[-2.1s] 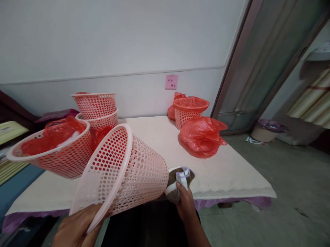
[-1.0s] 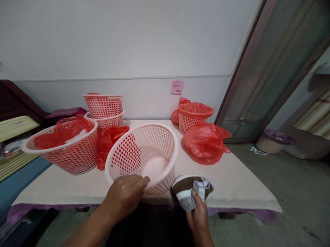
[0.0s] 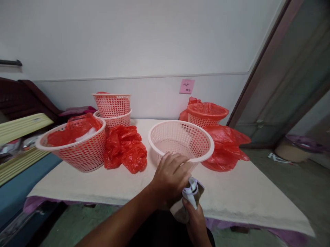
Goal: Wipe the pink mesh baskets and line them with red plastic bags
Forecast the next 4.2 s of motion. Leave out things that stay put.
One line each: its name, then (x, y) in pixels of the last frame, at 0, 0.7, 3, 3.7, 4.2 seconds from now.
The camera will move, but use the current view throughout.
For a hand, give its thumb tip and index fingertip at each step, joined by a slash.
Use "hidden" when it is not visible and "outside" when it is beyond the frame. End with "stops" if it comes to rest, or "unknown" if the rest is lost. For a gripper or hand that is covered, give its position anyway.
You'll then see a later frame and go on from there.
brown and white striped cloth: (189, 198) (137, 180) (151, 154) (138, 162) (138, 162)
red plastic bag: (135, 156) (135, 156) (132, 167) (133, 175) (136, 176)
left hand: (187, 175)/(192, 165) (148, 188)/(157, 188) (133, 187)/(130, 184) (131, 190)/(130, 190) (136, 193)/(137, 185)
right hand: (184, 196)/(184, 186) (169, 192)/(165, 190) (143, 171)/(140, 174) (145, 190)/(146, 190) (151, 178)/(151, 173)

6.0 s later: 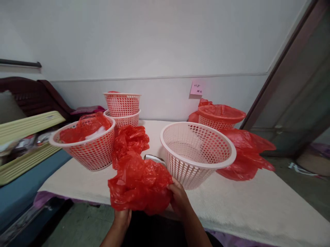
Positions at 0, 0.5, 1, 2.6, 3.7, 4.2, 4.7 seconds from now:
red plastic bag: (141, 185) (138, 184) (149, 185) (141, 179) (141, 183) (123, 189) (131, 177)
right hand: (165, 187)/(160, 177) (156, 191)/(152, 179) (158, 184)/(156, 177) (173, 182)/(172, 181) (170, 190)/(168, 190) (178, 184)/(176, 185) (177, 183)/(172, 184)

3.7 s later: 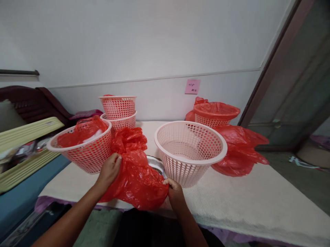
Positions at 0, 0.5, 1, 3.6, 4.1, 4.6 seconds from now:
red plastic bag: (137, 183) (119, 190) (127, 178) (129, 204) (81, 197) (139, 113)
left hand: (122, 157)/(121, 161) (74, 150)/(79, 145) (98, 160)/(90, 148) (83, 192)/(88, 182) unknown
right hand: (165, 188)/(163, 189) (173, 183)/(171, 183) (172, 181)/(168, 182) unknown

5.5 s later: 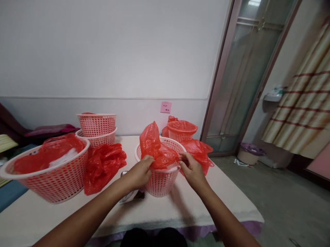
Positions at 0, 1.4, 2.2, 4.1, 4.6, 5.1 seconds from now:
pink mesh basket: (161, 173) (161, 173) (161, 173) (149, 182) stops
red plastic bag: (157, 150) (161, 154) (162, 158) (144, 191) (141, 192) (140, 195)
left hand: (149, 171)/(158, 168) (153, 189)/(153, 186) (145, 176)/(147, 172) unknown
right hand: (181, 162)/(178, 154) (190, 163)/(187, 159) (181, 165)/(182, 164) (180, 195)/(183, 184) (172, 196)/(177, 185) (174, 196)/(178, 182)

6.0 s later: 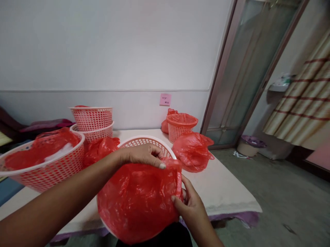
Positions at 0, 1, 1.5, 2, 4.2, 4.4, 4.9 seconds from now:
pink mesh basket: (142, 185) (136, 193) (143, 186) (150, 174) (146, 182) (146, 176) (143, 176)
red plastic bag: (140, 197) (141, 182) (146, 178) (149, 173) (151, 175) (151, 165) (147, 166)
left hand: (165, 167)/(159, 166) (147, 137)/(139, 137) (121, 141)/(118, 147) (116, 154)/(118, 152) (119, 139)/(120, 143) (112, 135)/(112, 138) (124, 131)/(125, 133)
right hand: (171, 192)/(175, 173) (171, 192)/(174, 176) (174, 185)/(176, 174) (176, 177)/(178, 169) (175, 180)/(178, 171) (173, 175)/(176, 167) (169, 173)/(172, 166)

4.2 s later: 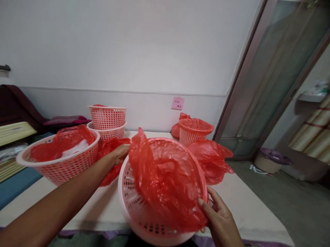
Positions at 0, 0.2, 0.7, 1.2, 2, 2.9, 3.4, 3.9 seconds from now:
pink mesh basket: (162, 191) (163, 184) (159, 184) (163, 180) (164, 170) (163, 172) stops
red plastic bag: (168, 184) (168, 173) (164, 173) (165, 171) (169, 160) (167, 152) (169, 152) (166, 151)
left hand: (134, 140)/(135, 144) (128, 137)/(128, 139) (142, 134)/(142, 136) unknown
right hand: (198, 195)/(197, 183) (195, 188)/(195, 178) (191, 186)/(191, 177) (194, 183)/(193, 177) (191, 171)/(192, 170) (193, 172)/(194, 169) (197, 175)/(200, 171) (182, 172)/(179, 168)

